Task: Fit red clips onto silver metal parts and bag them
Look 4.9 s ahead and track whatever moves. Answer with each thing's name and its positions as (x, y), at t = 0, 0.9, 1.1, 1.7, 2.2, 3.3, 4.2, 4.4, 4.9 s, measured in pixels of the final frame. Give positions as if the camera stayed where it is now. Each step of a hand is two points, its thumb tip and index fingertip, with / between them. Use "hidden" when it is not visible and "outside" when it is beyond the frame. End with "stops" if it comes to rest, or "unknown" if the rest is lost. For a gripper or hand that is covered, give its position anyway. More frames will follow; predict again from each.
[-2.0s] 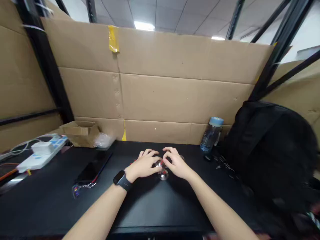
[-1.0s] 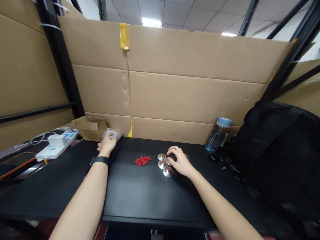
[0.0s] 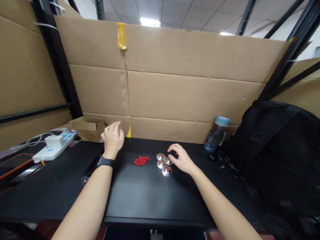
silver metal disc with red clip: (161, 164) hidden hidden (162, 163) (162, 163) (162, 153) (165, 148) (165, 148) (166, 152)
silver metal disc with red clip: (161, 157) hidden hidden (171, 156) (172, 156) (174, 151) (169, 149) (169, 149) (168, 152)
small clear plastic bag: (127, 139) (162, 147) (162, 147) (163, 146) (163, 146) (163, 146) hidden hidden hidden
left hand: (121, 130)/(121, 122) (165, 165)/(162, 162) (162, 163)/(162, 162) (162, 161)/(161, 162) (161, 159)/(160, 160) (161, 151)/(160, 154) (163, 149)/(163, 150) stops
right hand: (171, 156)/(169, 153) (168, 158)/(161, 155) (169, 159)/(160, 157) (176, 154)/(170, 155) (174, 153)/(173, 153) (177, 150)/(177, 151) (173, 150)/(172, 151) (173, 149)/(171, 150) (169, 151)/(170, 152)

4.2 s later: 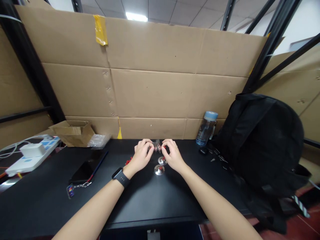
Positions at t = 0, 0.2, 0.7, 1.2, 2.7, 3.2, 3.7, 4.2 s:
silver metal disc with red clip: (155, 147) (156, 147) (156, 150) (157, 149) (171, 145) (168, 150) (165, 149) (162, 148)
silver metal disc with red clip: (159, 147) (159, 148) (158, 150) (159, 149) (172, 145) (169, 150) (166, 149) (163, 148)
small clear plastic bag: hidden hidden hidden hidden (158, 151) (156, 148) (155, 147) (153, 145)
left hand: (153, 147)/(154, 149) (153, 147)/(154, 149) (154, 149)/(154, 151) (154, 148)/(154, 149) (161, 160)/(161, 160) (159, 159)/(160, 156) stops
right hand: (163, 148)/(162, 149) (163, 147)/(162, 149) (159, 150)/(161, 150) (157, 155)/(157, 142) (170, 149)/(166, 139) (167, 154)/(164, 148) (162, 154)/(163, 150) (161, 152)/(160, 150)

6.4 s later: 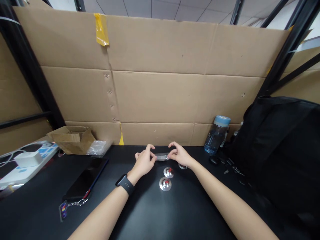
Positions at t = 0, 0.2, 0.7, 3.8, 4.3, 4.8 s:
small clear plastic bag: (162, 157) (161, 158) (163, 159) (125, 149) stops
left hand: (154, 157)/(155, 150) (153, 157)/(156, 154) (157, 163)/(162, 157) unknown
right hand: (168, 157)/(169, 148) (168, 158)/(165, 156) (170, 162)/(164, 158) (184, 160)/(181, 158) (184, 161)/(181, 158) (184, 161)/(179, 155)

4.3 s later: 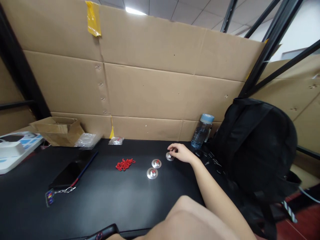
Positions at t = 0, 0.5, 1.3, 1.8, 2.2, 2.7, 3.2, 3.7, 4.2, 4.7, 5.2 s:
silver metal disc with red clip: (152, 173) (152, 173) (152, 173) (152, 173) (154, 174) (152, 174) (153, 174) (150, 168) (151, 152) (152, 154) (152, 156)
silver metal disc with red clip: (157, 163) (157, 163) (157, 163) (157, 163) (156, 164) (156, 164) (157, 163) (157, 163) (153, 151) (153, 154) (153, 156)
right hand: (171, 153)/(169, 151) (171, 154)/(167, 148) (172, 160)/(166, 154) (162, 163)/(156, 159) (159, 163)/(155, 164) (158, 161)/(156, 164) (159, 161)/(159, 163) (159, 159)/(159, 162) (155, 151)/(155, 153) (154, 154)/(152, 147) (154, 155)/(152, 149)

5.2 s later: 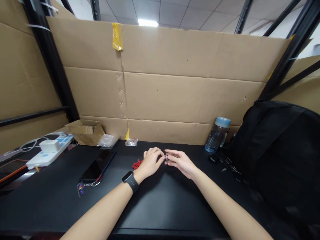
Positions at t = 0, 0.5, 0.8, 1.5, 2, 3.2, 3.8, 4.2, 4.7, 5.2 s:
silver metal disc with red clip: (166, 158) (166, 158) (172, 155) (173, 157) (175, 153) (179, 152) (178, 165) (179, 165) (177, 164) (175, 164)
silver metal disc with red clip: (166, 158) (167, 158) (172, 155) (174, 157) (176, 153) (180, 152) (180, 165) (179, 165) (177, 164) (175, 164)
small clear plastic bag: hidden hidden hidden (107, 139) (130, 137) (170, 165) (166, 159) stops
left hand: (164, 157)/(164, 158) (165, 158)/(165, 160) (142, 144)/(142, 144) (108, 140)/(106, 138) (130, 138)/(132, 135) (165, 180)/(173, 173) (168, 176)/(172, 168) (168, 175)/(172, 170) (168, 177)/(172, 171) (167, 179)/(172, 172)
right hand: (168, 157)/(166, 151) (167, 160)/(165, 152) (169, 159)/(167, 150) (170, 163)/(173, 158) (174, 159)/(176, 156) (177, 158)/(178, 154) (180, 174)/(178, 169) (178, 172)/(177, 168) (174, 173)/(176, 168) (174, 171)/(173, 168)

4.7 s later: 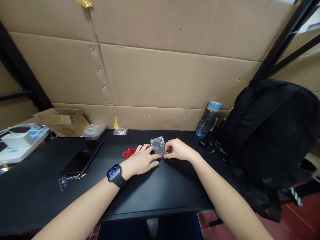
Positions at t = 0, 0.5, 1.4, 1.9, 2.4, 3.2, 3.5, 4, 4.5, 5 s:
silver metal disc with red clip: (169, 150) (166, 150) (160, 145) hidden hidden hidden hidden hidden hidden hidden
silver metal disc with red clip: (169, 150) (167, 150) (161, 145) hidden hidden hidden hidden hidden hidden hidden
small clear plastic bag: (158, 145) (159, 145) (159, 149) (159, 149) (159, 146) (159, 149) (158, 153) (158, 150) (140, 135) (135, 136)
left hand: (159, 163)/(164, 157) (158, 164)/(164, 158) (154, 161)/(156, 160) (154, 150)/(154, 150) (153, 147)/(153, 149) (150, 149)/(152, 142) (152, 151)/(155, 153) (154, 151)/(154, 152) (135, 137)/(136, 136) (134, 141)/(134, 139)
right hand: (165, 158)/(167, 153) (165, 156)/(164, 154) (162, 148)/(161, 143) (165, 148)/(165, 148) (167, 147)/(167, 147) (167, 150)/(163, 145) (164, 153)/(160, 153) (163, 150)/(161, 151) (165, 144)/(161, 137) (166, 146)/(162, 143)

